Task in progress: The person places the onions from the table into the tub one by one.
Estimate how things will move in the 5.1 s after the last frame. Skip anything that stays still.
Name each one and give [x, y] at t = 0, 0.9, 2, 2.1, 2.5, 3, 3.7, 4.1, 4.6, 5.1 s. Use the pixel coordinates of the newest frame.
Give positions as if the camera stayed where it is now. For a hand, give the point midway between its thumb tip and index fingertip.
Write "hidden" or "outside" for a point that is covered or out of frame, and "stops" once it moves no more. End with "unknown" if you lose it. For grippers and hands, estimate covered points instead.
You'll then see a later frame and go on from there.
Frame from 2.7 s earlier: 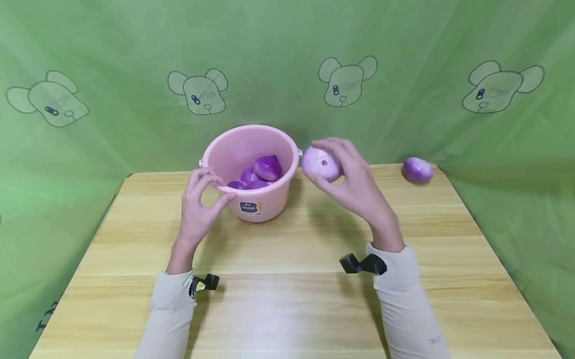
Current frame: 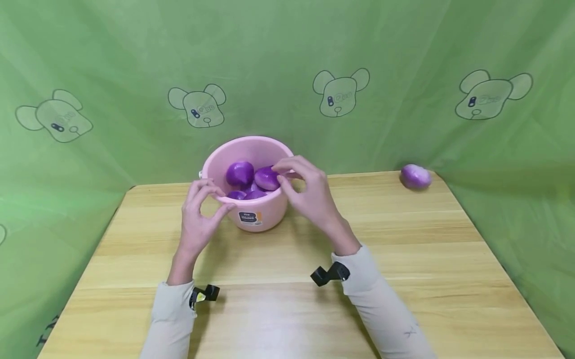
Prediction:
right hand: [291, 174] [354, 158] [403, 145] [404, 146] [413, 150] [416, 156] [412, 162] [415, 166] stops

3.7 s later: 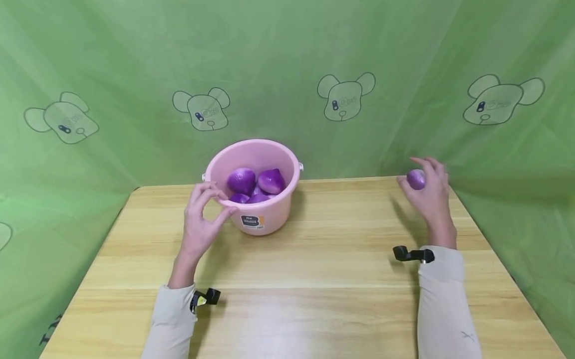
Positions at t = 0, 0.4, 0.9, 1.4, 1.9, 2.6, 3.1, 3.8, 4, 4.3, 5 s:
oval purple onion: [419, 179] [419, 179] [419, 179] [419, 179] [417, 180] [421, 180] [429, 170] [442, 164] [442, 163] [445, 160] [453, 151]
right hand: [418, 167] [421, 171] [423, 172] [423, 171] [421, 177] [426, 179] [435, 166] [447, 157] [448, 156] [450, 155] [456, 151]

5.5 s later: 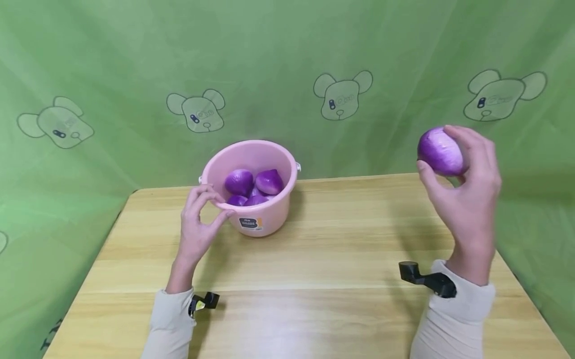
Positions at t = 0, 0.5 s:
oval purple onion: [442, 152] [418, 152]
right hand: [444, 149] [421, 150]

